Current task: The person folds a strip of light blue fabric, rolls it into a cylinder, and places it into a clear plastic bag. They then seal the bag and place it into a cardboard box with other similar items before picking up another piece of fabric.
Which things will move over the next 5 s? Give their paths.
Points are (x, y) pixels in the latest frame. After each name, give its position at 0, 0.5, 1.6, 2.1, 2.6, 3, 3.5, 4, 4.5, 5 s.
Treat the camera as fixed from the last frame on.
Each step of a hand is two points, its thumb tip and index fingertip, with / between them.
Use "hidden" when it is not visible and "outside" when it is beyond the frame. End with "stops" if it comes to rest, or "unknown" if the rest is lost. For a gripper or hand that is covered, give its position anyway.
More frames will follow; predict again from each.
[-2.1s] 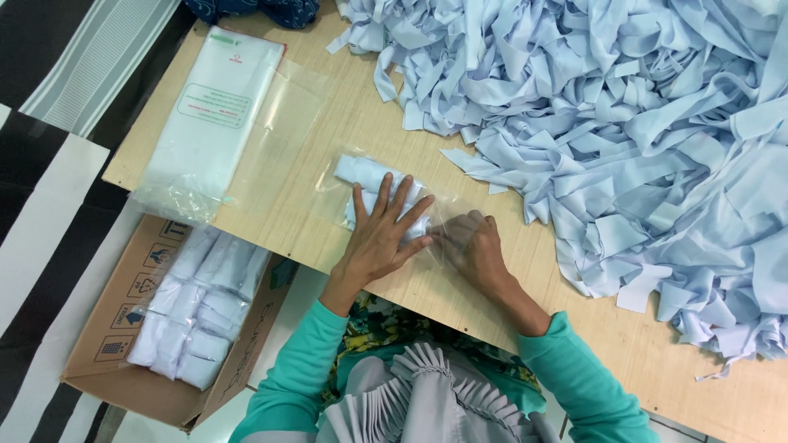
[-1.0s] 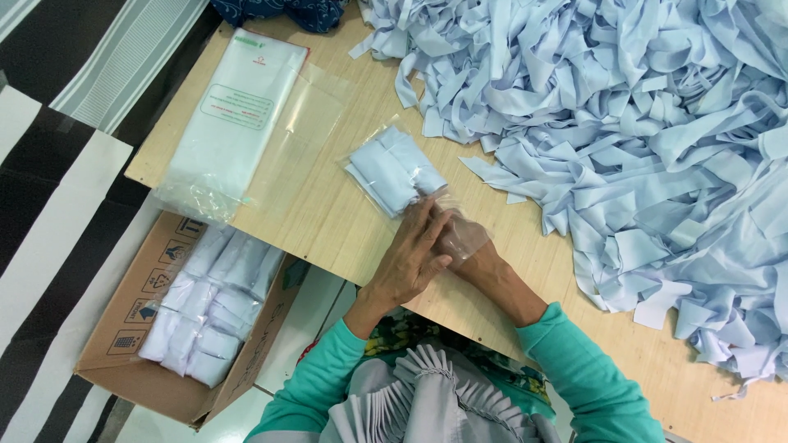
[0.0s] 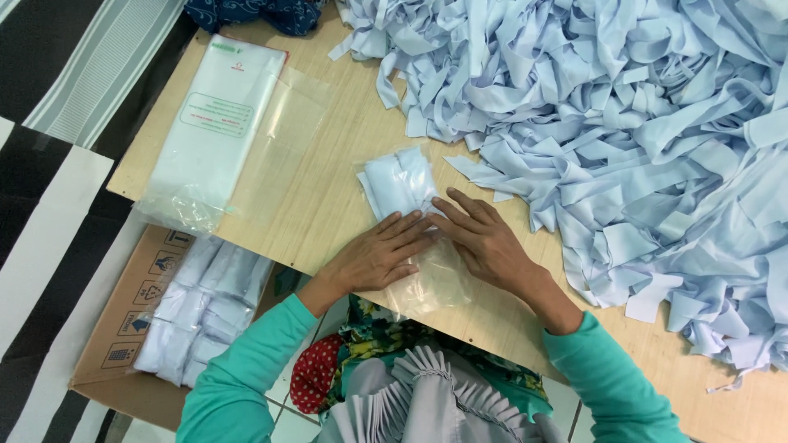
clear plastic bag of rolled fabric: (400, 188) (401, 193) (406, 194) (407, 199) (413, 203) (412, 222) (418, 241) (419, 245) (402, 261) (375, 303)
left hand: (420, 271)/(438, 240) (380, 262)/(404, 237) (369, 277)/(383, 275) (398, 277)/(413, 265) (398, 270)/(415, 259) (390, 275)/(405, 263) (390, 263)/(397, 281) (391, 261)/(396, 275) (383, 275)/(395, 284) (340, 317)/(343, 304)
right hand: (449, 236)/(426, 215) (470, 234)/(440, 218) (456, 263)/(426, 241) (440, 259)/(414, 244) (447, 264)/(421, 253) (458, 258)/(436, 253) (458, 236)/(457, 250) (458, 235)/(466, 220) (417, 296)/(400, 278) (394, 329)/(368, 318)

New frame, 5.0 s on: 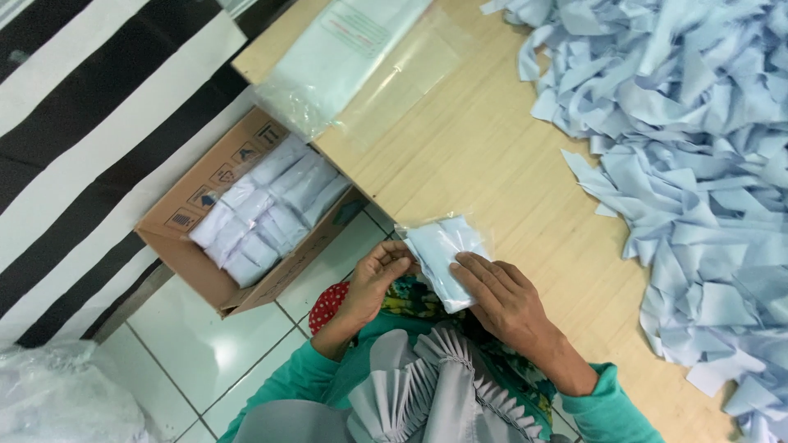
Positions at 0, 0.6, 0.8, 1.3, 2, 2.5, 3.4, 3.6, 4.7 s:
clear plastic bag of rolled fabric: (448, 258) (363, 257) (298, 235) (268, 224) (263, 225) (278, 222) hidden hidden hidden
curved triangular light blue fabric panel: hidden hidden hidden hidden hidden hidden outside outside (602, 313)
left hand: (406, 259)/(410, 249) (349, 262)/(348, 245) (294, 240)/(288, 226) (267, 233)/(259, 234) (263, 234)/(211, 221) (277, 217)/(255, 197) (727, 378)/(746, 384) (723, 358)/(742, 365) (607, 310)/(614, 286)
right hand: (465, 287)/(449, 266) (371, 258)/(370, 240) (302, 227)/(321, 194) (297, 217)/(280, 212) (296, 228)/(284, 225) (390, 284)/(374, 266) outside outside (728, 345)/(760, 356)

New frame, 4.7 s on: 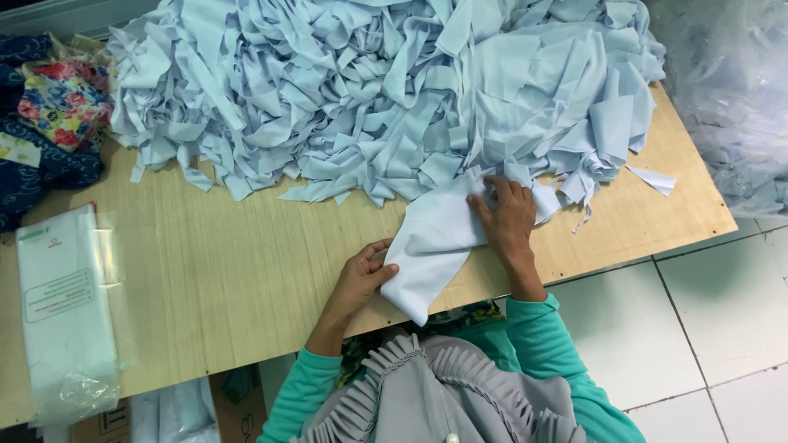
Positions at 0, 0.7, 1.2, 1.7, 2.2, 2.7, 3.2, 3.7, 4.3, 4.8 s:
curved triangular light blue fabric panel: (441, 236) (432, 227) (434, 221) (401, 243) (396, 257) (405, 276) stops
large crumpled light blue cloth: (536, 92) (536, 92) (536, 92) (536, 92) (536, 92) (536, 92) (536, 92) (539, 88) (545, 93) (561, 85)
angular light blue fabric scrap: hidden hidden hidden hidden hidden hidden hidden (465, 29) (478, 20) outside
left hand: (399, 266)/(395, 243) (368, 253)/(365, 254) (355, 240)/(344, 250) (333, 244)/(331, 237) (295, 288)/(292, 268) (304, 299)/(296, 283) (302, 292)/(282, 269) (486, 178)/(495, 171) (487, 30)/(476, 48) outside
right hand: (472, 197)/(490, 183) (494, 182)/(496, 186) (512, 165)/(518, 176) (454, 196)/(455, 174) (471, 251)/(467, 219) (480, 276)/(471, 257) (497, 249)/(491, 231) (554, 122)/(556, 111) (585, 101)/(584, 93) (635, 102)/(634, 96)

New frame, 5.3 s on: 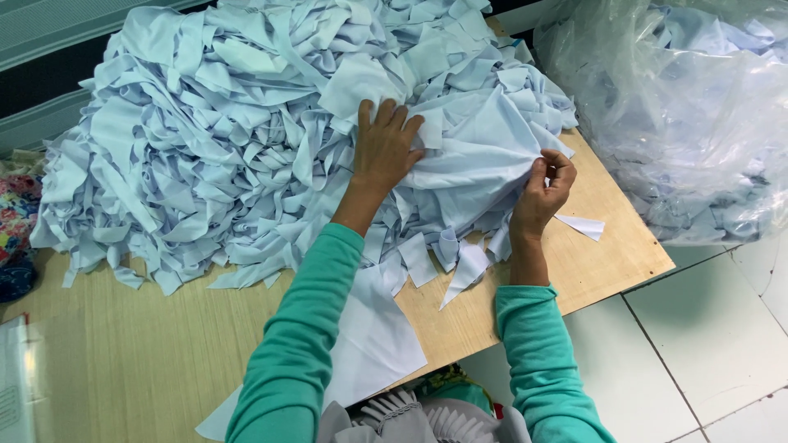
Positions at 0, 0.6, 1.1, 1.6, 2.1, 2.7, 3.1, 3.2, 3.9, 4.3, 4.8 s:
tapered light blue fabric panel: (533, 181) (533, 181) (542, 177) (556, 170) (509, 189) (393, 277) (313, 281) (301, 293) (303, 359) (303, 355) (301, 350)
large crumpled light blue cloth: (474, 154) (460, 150) (464, 156) (456, 154) (458, 169) stops
angular light blue fabric scrap: (359, 86) (383, 109) (379, 96) (357, 100) (357, 100) (357, 100) hidden hidden hidden hidden hidden
left hand: (422, 153)/(417, 117) (401, 62)/(398, 78) (382, 110)/(372, 71) (401, 138)/(400, 144) (440, 201)/(444, 192) (358, 273)/(355, 241) (241, 306)/(251, 282) (218, 326)/(229, 300) (200, 390)/(201, 384) (199, 381)/(202, 376) (195, 379)/(196, 376)
right hand: (542, 161)/(546, 152) (472, 175)/(465, 172) (557, 170)/(563, 167) (597, 167)/(584, 172) (536, 164)/(517, 152) (388, 257)/(377, 231) (392, 263)/(389, 254) (387, 271)/(384, 262) (359, 304)/(359, 293) (363, 295)/(372, 291) (358, 285)/(368, 281)

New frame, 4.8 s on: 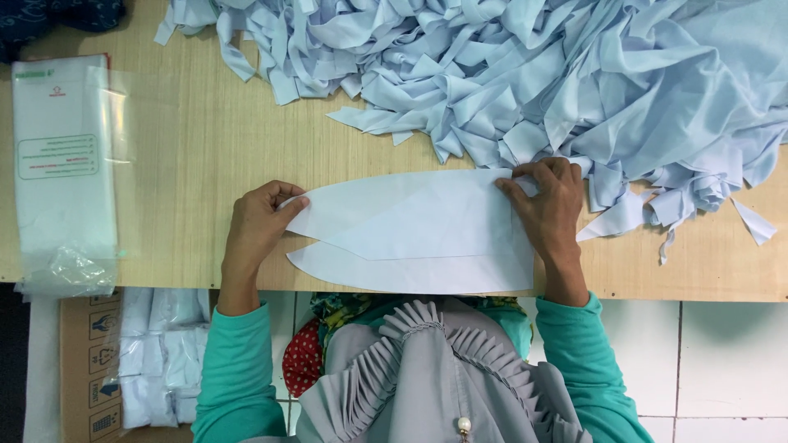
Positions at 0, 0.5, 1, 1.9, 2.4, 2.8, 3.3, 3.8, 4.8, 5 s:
long light blue fabric strip: hidden hidden hidden hidden hidden hidden hidden (607, 214) (615, 179) (612, 201)
left hand: (303, 200)/(301, 197) (302, 203)/(297, 195) (294, 205)/(293, 195) (296, 198)/(291, 188) (360, 257)/(361, 246) (383, 290)/(383, 281) (384, 287)/(383, 280) (477, 272)/(479, 268) (525, 246)/(531, 229) (522, 244)/(532, 233)
right hand: (506, 175)/(518, 175) (522, 195)/(527, 197) (489, 213)/(491, 197) (509, 203)/(510, 192) (484, 275)/(483, 249) (484, 293)/(476, 276) (518, 268)/(513, 262) (623, 221)/(615, 211) (601, 189)/(615, 185) (590, 232)/(603, 237)

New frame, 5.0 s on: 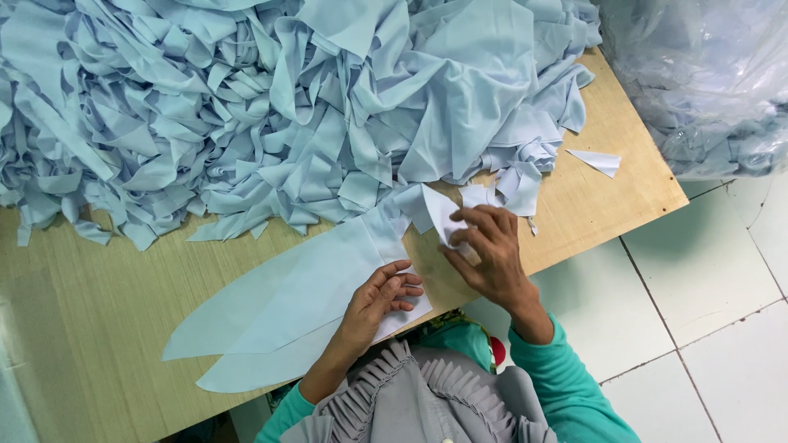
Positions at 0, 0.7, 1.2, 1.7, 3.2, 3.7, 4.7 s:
long light blue fabric strip: (443, 212) (475, 176) (510, 171) (423, 249) (333, 192) (316, 254) (373, 275)
left hand: (394, 280)/(408, 262) (393, 249)/(381, 219) (409, 255)/(421, 243) (423, 314)/(437, 278) (175, 257)/(176, 227) (85, 381)/(95, 337) (165, 388)/(182, 369)
right hand: (441, 245)/(450, 245) (539, 164)/(551, 164) (630, 172)/(637, 179) (454, 265)/(436, 268) (517, 116)/(513, 119) (521, 158)/(518, 153) (571, 200)/(559, 171)

